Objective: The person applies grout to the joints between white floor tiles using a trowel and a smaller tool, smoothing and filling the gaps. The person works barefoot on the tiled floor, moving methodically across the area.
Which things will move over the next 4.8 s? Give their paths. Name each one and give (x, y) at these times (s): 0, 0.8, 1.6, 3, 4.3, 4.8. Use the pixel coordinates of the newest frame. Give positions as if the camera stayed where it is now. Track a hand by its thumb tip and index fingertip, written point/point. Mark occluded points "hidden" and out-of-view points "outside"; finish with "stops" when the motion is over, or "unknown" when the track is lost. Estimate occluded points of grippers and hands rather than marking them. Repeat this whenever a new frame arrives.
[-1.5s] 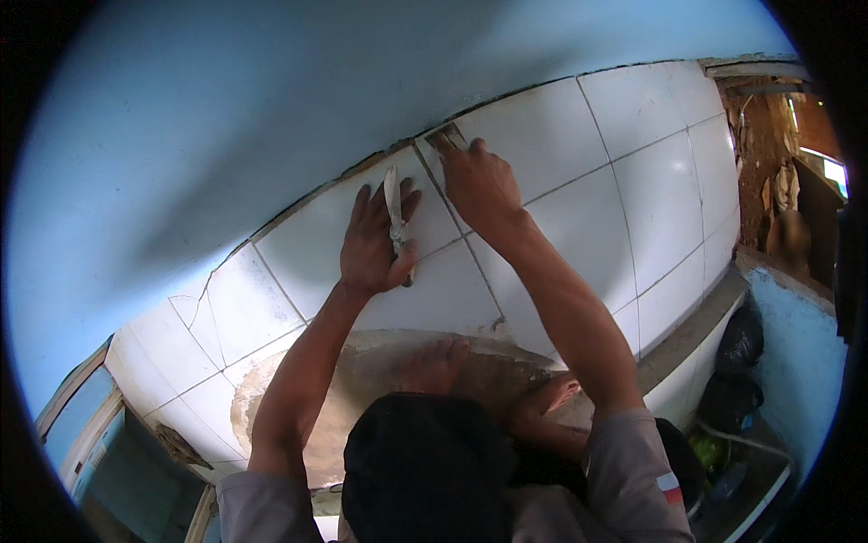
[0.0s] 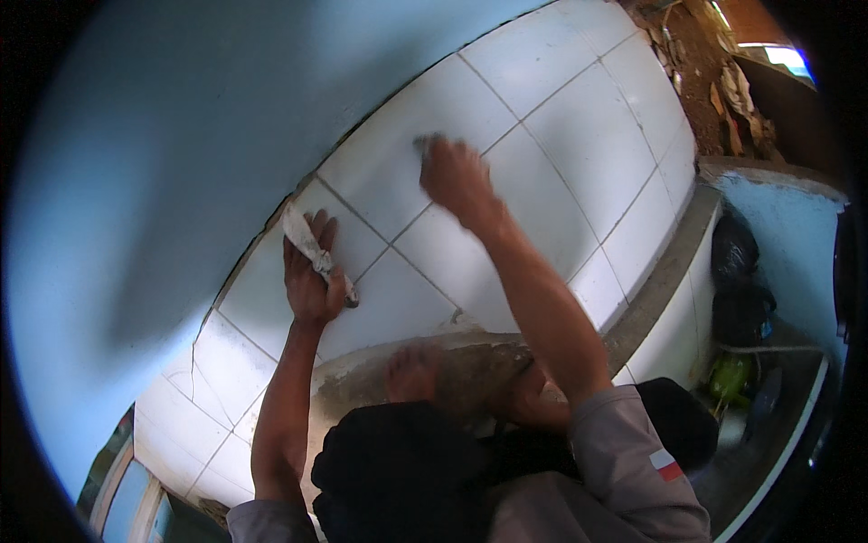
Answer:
narrow white-coated putty knife: (319, 257) (314, 258) (300, 258) (308, 265) (308, 258) (472, 142)
wide metal scraper with wooden handle: (439, 160) (505, 149) (573, 189) (562, 168) (615, 224) (647, 197)
left hand: (336, 265)/(330, 224) (332, 263)/(325, 221) (323, 265)/(320, 222) (330, 270)/(321, 227) (323, 267)/(320, 224) (484, 161)/(489, 129)
right hand: (435, 172)/(428, 164) (499, 149)/(499, 139) (575, 188)/(571, 184) (555, 174)/(544, 155) (609, 220)/(609, 211) (643, 183)/(639, 188)

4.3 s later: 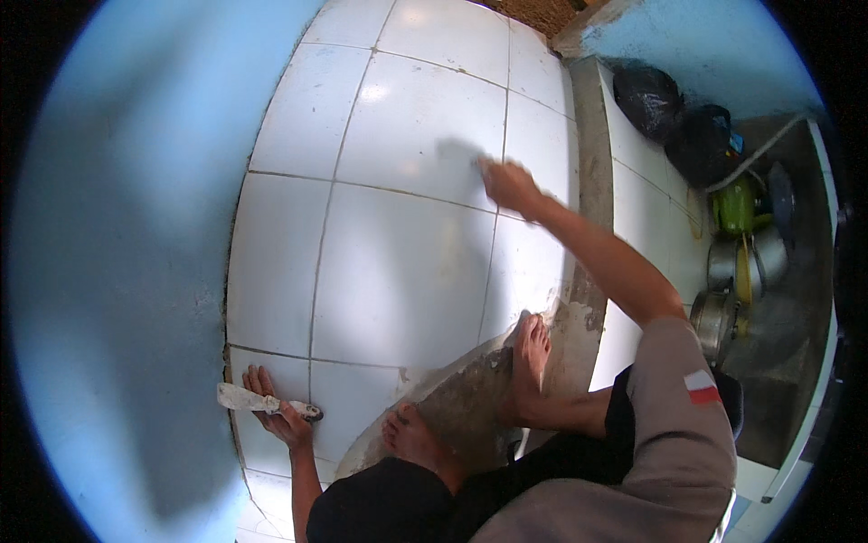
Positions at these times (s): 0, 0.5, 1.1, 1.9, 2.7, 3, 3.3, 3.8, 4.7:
narrow white-coated putty knife: (269, 403) (303, 237) (290, 202) (294, 207) (295, 205) (294, 207) (292, 208) (299, 200) (301, 201)
wide metal scraper with wooden handle: (499, 178) (515, 125) (488, 164) (429, 131) (416, 116) (446, 129) (453, 139) (467, 120) (435, 152)
left hand: (281, 403)/(261, 372) (321, 244)/(313, 210) (306, 203)/(295, 173) stops
right hand: (488, 180)/(485, 170) (500, 117)/(502, 123) (476, 155)/(477, 152) (420, 124)/(416, 122) (415, 109)/(412, 106) (432, 124)/(434, 119) (449, 128)/(447, 117) (459, 117)/(459, 112) (423, 169)/(416, 150)

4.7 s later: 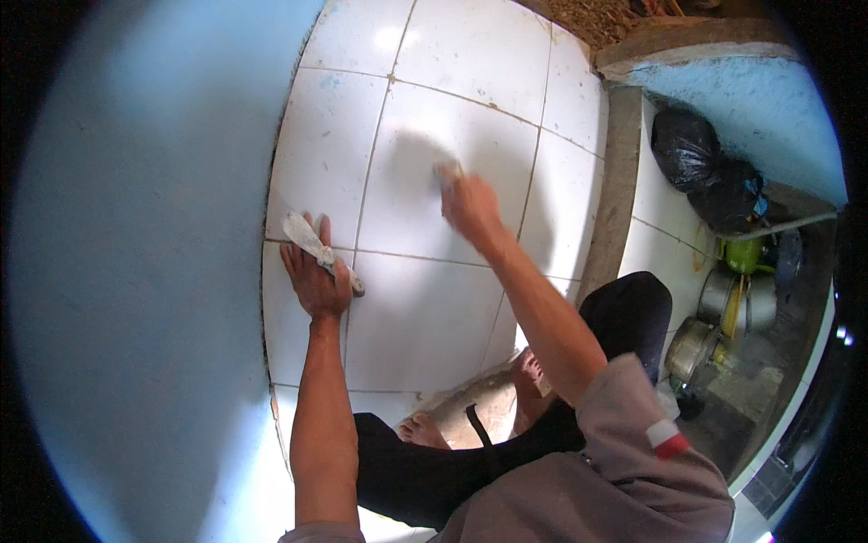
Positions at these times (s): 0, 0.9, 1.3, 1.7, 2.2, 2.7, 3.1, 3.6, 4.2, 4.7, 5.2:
wide metal scraper with wooden handle: (458, 189) (414, 251) (405, 185) (410, 113) (397, 144) (406, 143) (424, 102) (399, 76) (398, 70) (378, 67) (385, 78)
right hand: (445, 208)/(438, 184) (400, 237)/(392, 221) (391, 183)/(391, 176) (394, 117)/(398, 115) (387, 134)/(389, 132) (390, 145)/(377, 131) (402, 110)/(397, 93) (383, 83)/(381, 80) (377, 77)/(374, 71) (366, 79)/(362, 70) (366, 87)/(367, 81)

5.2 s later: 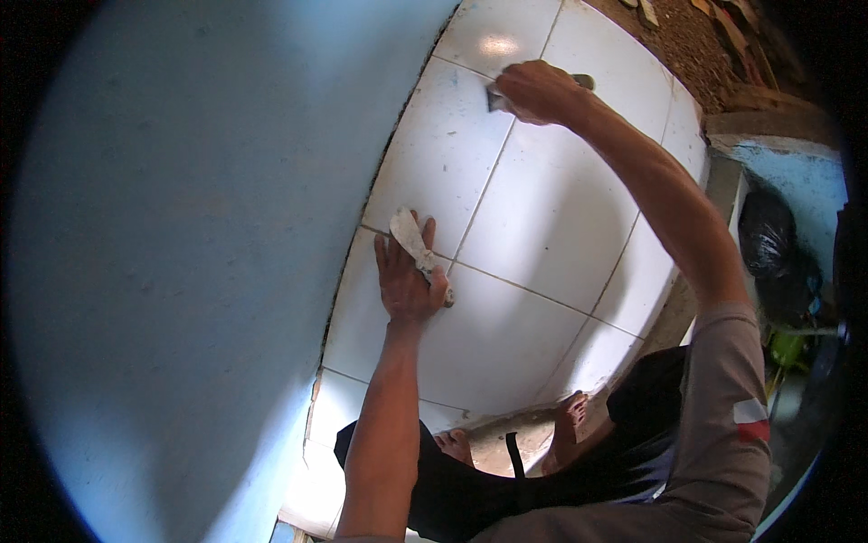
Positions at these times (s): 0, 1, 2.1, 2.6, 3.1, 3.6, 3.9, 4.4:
wide metal scraper with wooden handle: (532, 91) (512, 76) (526, 85) (523, 83) (537, 89) (511, 78) (521, 66) (475, 82)
right hand: (511, 94)/(512, 88) (489, 79)/(490, 74) (494, 91)/(498, 84) (501, 91)/(500, 80) (519, 111)/(514, 103) (495, 92)/(490, 85) (503, 84)/(500, 77) (463, 87)/(455, 75)

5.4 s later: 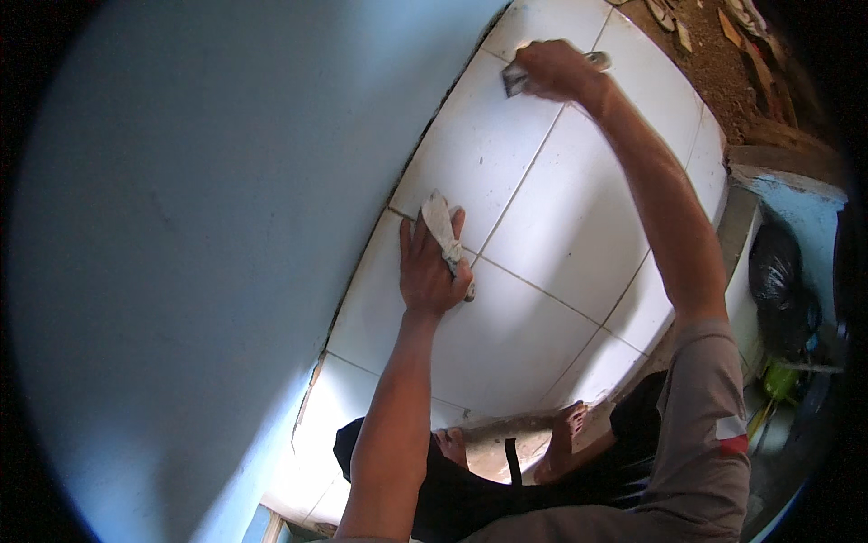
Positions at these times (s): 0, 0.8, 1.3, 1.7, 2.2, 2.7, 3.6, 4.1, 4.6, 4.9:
narrow white-coated putty knife: (450, 248) (453, 246) (451, 243) (442, 232) (415, 274) (417, 270) (428, 287) (419, 277) (426, 270) (430, 266)
wide metal scraper with wooden handle: (548, 72) (561, 112) (539, 173) (571, 145) (517, 141) (506, 221) (499, 268) (568, 133) (561, 153) (524, 177)
left hand: (459, 257)/(457, 209) (464, 253)/(463, 206) (462, 251)/(458, 205) (450, 241)/(444, 201) (430, 281)/(417, 241) (428, 281)/(427, 246) (439, 300)/(463, 296) (432, 290)/(435, 257) (436, 286)/(433, 256) (435, 280)/(427, 251)
right hand: (519, 87)/(514, 79) (537, 132)/(530, 127) (531, 188)/(515, 178) (534, 167)/(530, 159) (498, 164)/(497, 151) (489, 237)/(481, 206) (475, 286)/(468, 281) (535, 158)/(540, 149) (515, 183)/(520, 166) (496, 204)/(499, 190)

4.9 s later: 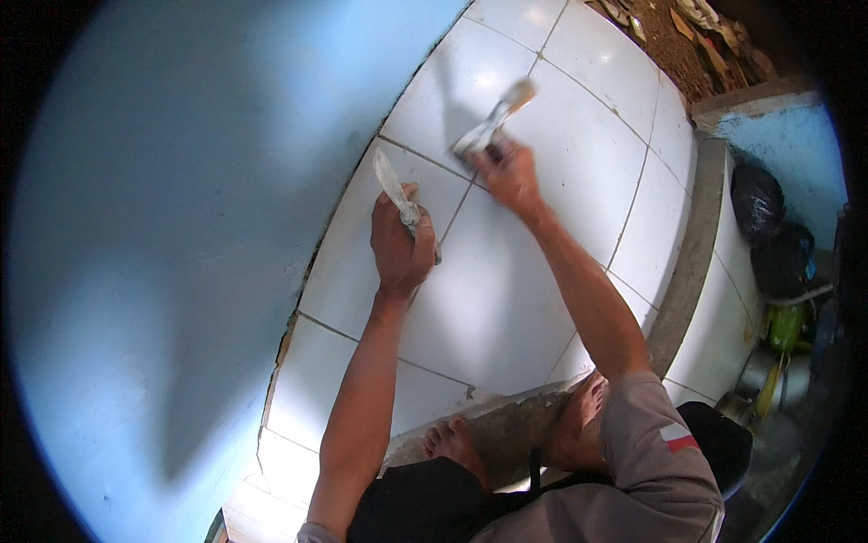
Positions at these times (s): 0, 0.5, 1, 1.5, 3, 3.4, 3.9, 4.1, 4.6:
wide metal scraper with wooden handle: (494, 122) (458, 115) (448, 98) (445, 69) (432, 88) (417, 95) (425, 97) (518, 67) (485, 131)
left hand: (414, 224)/(404, 196) (423, 220)/(411, 194) (422, 224)/(415, 199) (421, 220)/(410, 191) (412, 226)/(387, 193) (413, 220)/(388, 185) (412, 221)/(386, 185) (416, 218)/(389, 183) (439, 230)/(439, 198)
right hand: (469, 152)/(470, 139) (452, 133)/(462, 125) (438, 115)/(452, 104) (434, 90)/(445, 83) (405, 125)/(416, 112) (410, 122)/(420, 112) (421, 125)/(431, 114) (477, 88)/(486, 85) (489, 155)/(495, 153)

